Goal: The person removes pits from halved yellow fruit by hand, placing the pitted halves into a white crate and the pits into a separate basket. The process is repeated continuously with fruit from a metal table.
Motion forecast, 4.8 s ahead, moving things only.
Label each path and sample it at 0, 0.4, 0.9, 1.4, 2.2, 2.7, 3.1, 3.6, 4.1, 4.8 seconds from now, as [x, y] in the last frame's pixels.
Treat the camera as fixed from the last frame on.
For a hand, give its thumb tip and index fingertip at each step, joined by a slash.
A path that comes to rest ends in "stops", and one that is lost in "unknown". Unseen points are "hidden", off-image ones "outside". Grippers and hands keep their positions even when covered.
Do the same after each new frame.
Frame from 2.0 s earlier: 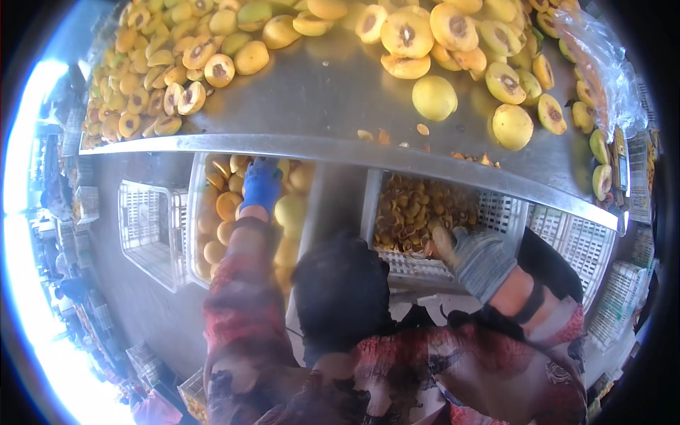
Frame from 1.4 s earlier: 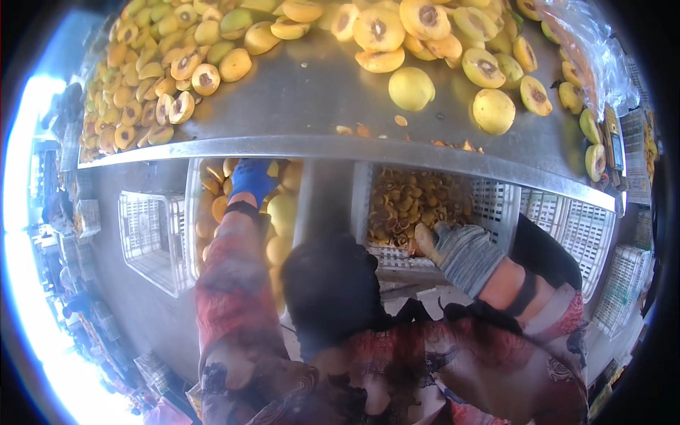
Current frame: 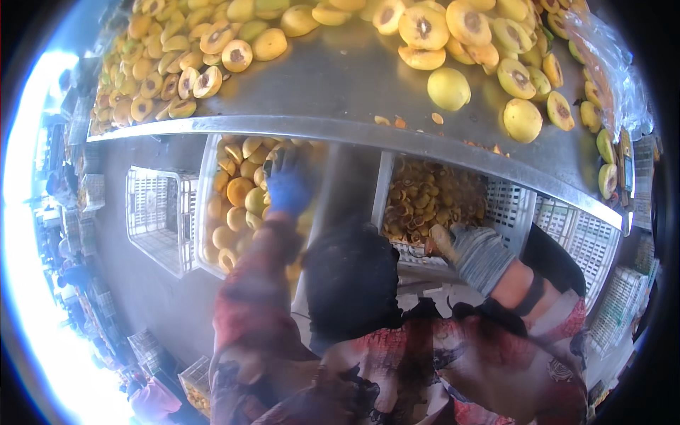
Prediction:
wooden-handled pitting knife: [430, 245] [441, 258] [437, 240] [427, 249] [458, 212] [484, 208] [509, 174] [466, 165] [447, 172] [443, 170]
pale yellow peach half: [448, 88] [448, 88] [448, 88] [448, 88] [467, 127] [474, 113] [511, 144] [501, 156] [497, 166] [500, 165]
left hand: [314, 165]/[304, 147] [315, 178]/[308, 163] [251, 178]/[246, 164] [445, 107]/[433, 61] [450, 82]/[442, 71] [471, 118]/[468, 88] [503, 122]/[511, 119] [486, 114]/[494, 101] [477, 129]/[493, 109] [489, 133]/[492, 113]
right hand: [444, 254]/[432, 232] [457, 260]/[444, 237] [456, 245]/[439, 221] [434, 263]/[438, 250] [478, 224]/[477, 208] [492, 225]/[494, 209] [497, 196]/[507, 174] [476, 183]/[469, 172] [460, 184]/[441, 178] [447, 182]/[428, 179]

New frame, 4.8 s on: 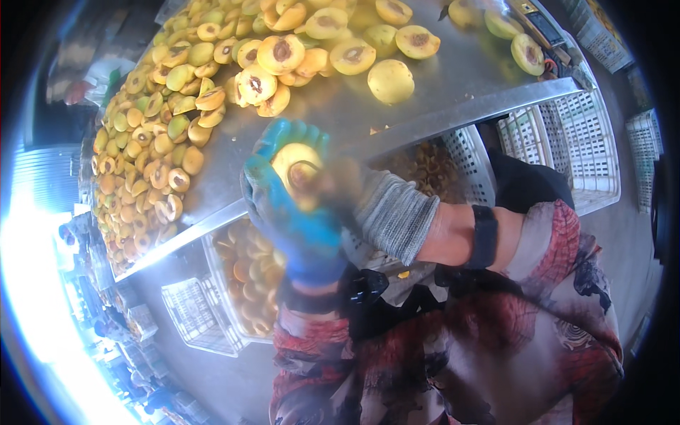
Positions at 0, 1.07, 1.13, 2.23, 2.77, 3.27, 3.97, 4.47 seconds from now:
wooden-handled pitting knife: [319, 185] [354, 204] [358, 204] [385, 244] [361, 232] [358, 202] [384, 198] [367, 212]
pale yellow peach half: [297, 172] [347, 164] [351, 164] hidden [325, 185] [316, 179] hidden hidden
left hand: [255, 169]/[286, 132] [318, 142]/[337, 128] [320, 141]/[341, 127] [378, 198]/[371, 165] [273, 162]/[327, 140] [258, 165]/[309, 140] [229, 239]/[224, 230] [259, 191]/[254, 181]
right hand: [324, 194]/[314, 199] [360, 241]/[341, 229] [363, 241]/[345, 228] [375, 285]/[391, 276] [384, 273]/[366, 244] [385, 223]/[371, 196] [389, 216]/[378, 195] [372, 225]/[361, 211]

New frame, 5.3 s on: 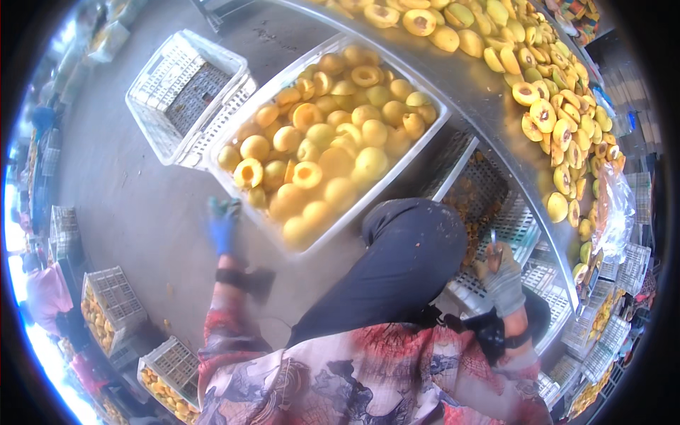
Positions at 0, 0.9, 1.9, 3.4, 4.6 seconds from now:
wooden-handled pitting knife: [494, 255] [510, 318] [517, 306] [557, 215] [542, 210]
yellow peach half: [543, 115] [543, 115] [543, 115] [549, 120] [576, 199]
white tub of pitted peach halves: [324, 143] [327, 141] [324, 151] [350, 140] [350, 140]
left hand: [236, 205]/[220, 193] [260, 213]/[266, 208] [272, 240]/[276, 238] [532, 109]/[551, 94] [562, 206]/[574, 196]
right hand: [483, 259]/[491, 250] [491, 322]/[509, 311] [500, 310]/[522, 294] [549, 223]/[554, 206] [531, 218]/[543, 203]

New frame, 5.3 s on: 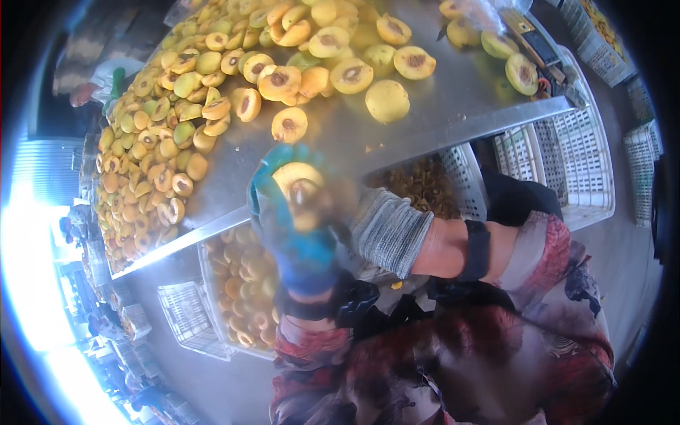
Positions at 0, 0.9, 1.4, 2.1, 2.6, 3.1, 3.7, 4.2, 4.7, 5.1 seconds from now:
wooden-handled pitting knife: [329, 202] [337, 232] [342, 242] [359, 250] [359, 266] [350, 272] [351, 275] [357, 273] [364, 273] [366, 279]
yellow peach half: [300, 193] [331, 197] [333, 207] [326, 204] [335, 217] [328, 228] [327, 231] [328, 229] [337, 233] [330, 239]
left hand: [301, 182]/[288, 156] [302, 185]/[320, 166] [314, 193]/[325, 174] [356, 209]/[346, 188] [357, 230]/[352, 207] [353, 234]/[353, 212] [347, 231]/[355, 215] [349, 235]/[353, 209] [355, 228]/[359, 216] [352, 239]/[361, 220]
right hand: [327, 227]/[316, 207] [351, 250]/[340, 240] [345, 270]/[328, 242] [355, 286]/[353, 271] [352, 302]/[363, 291] [343, 299]/[352, 286] [348, 289]/[361, 296] [345, 306]/[344, 289] [360, 308]/[355, 289] [368, 311]/[363, 305]

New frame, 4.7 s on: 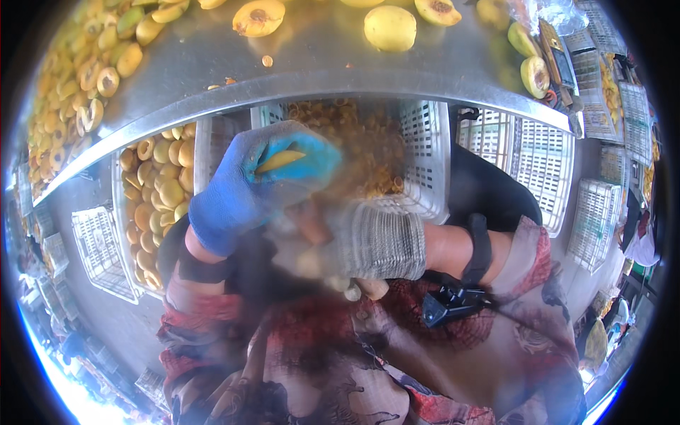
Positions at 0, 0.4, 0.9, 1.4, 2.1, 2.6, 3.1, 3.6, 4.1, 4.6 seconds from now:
wooden-handled pitting knife: [310, 224] [311, 232] [310, 216] [315, 223] [312, 172] [318, 175] [296, 156] [308, 187] [328, 172] [319, 184]
yellow peach half: [280, 161] [273, 167] [278, 149] [314, 160] [281, 114] [169, 137] [303, 103] [219, 113] [155, 184] hidden
left hand: [308, 159]/[315, 147] [308, 172]/[321, 151] [307, 153]/[317, 141] [304, 148]/[329, 128] [218, 76]/[288, 65] [110, 128]/[175, 82] [246, 84]/[315, 81] [145, 93]/[226, 58] [143, 175]/[137, 163] [192, 141]/[190, 134]
right hand: [303, 274]/[293, 243] [313, 279]/[300, 266] [282, 264]/[291, 244] [323, 259]/[320, 262] [322, 216]/[324, 187] [340, 191]/[326, 164] [308, 171]/[297, 136] [318, 209]/[316, 168] [328, 179]/[339, 178] [336, 183]/[331, 177]

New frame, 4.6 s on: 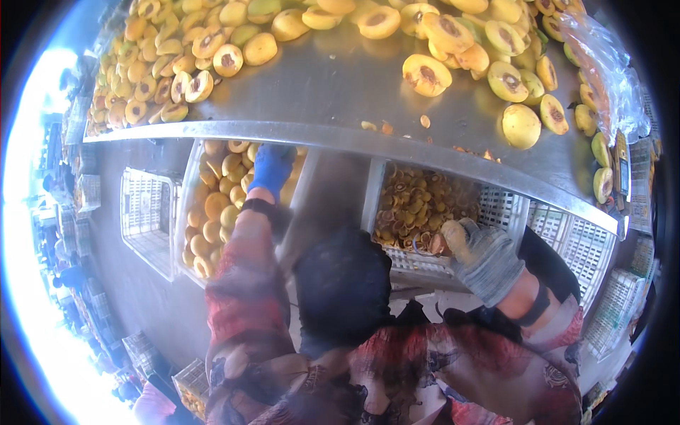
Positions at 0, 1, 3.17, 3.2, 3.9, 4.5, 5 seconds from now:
wooden-handled pitting knife: [436, 244] [432, 240] [444, 189] [442, 189] [415, 209] [436, 257] [425, 253]
orange-yellow peach half: [426, 74] [426, 74] [499, 205] [496, 203] [475, 205] [486, 231] [467, 218]
left hand: [293, 154]/[291, 146] [241, 179]/[234, 162] [503, 186]/[471, 142] [498, 184]/[468, 142] [468, 187]/[461, 157] [467, 181]/[477, 188] [441, 154]/[465, 159]
right hand: [450, 248]/[448, 242] [434, 261]/[434, 233] [445, 204]/[432, 195] [443, 206]/[431, 197] [405, 235]/[396, 200] [429, 298]/[413, 260] [419, 284]/[414, 247]

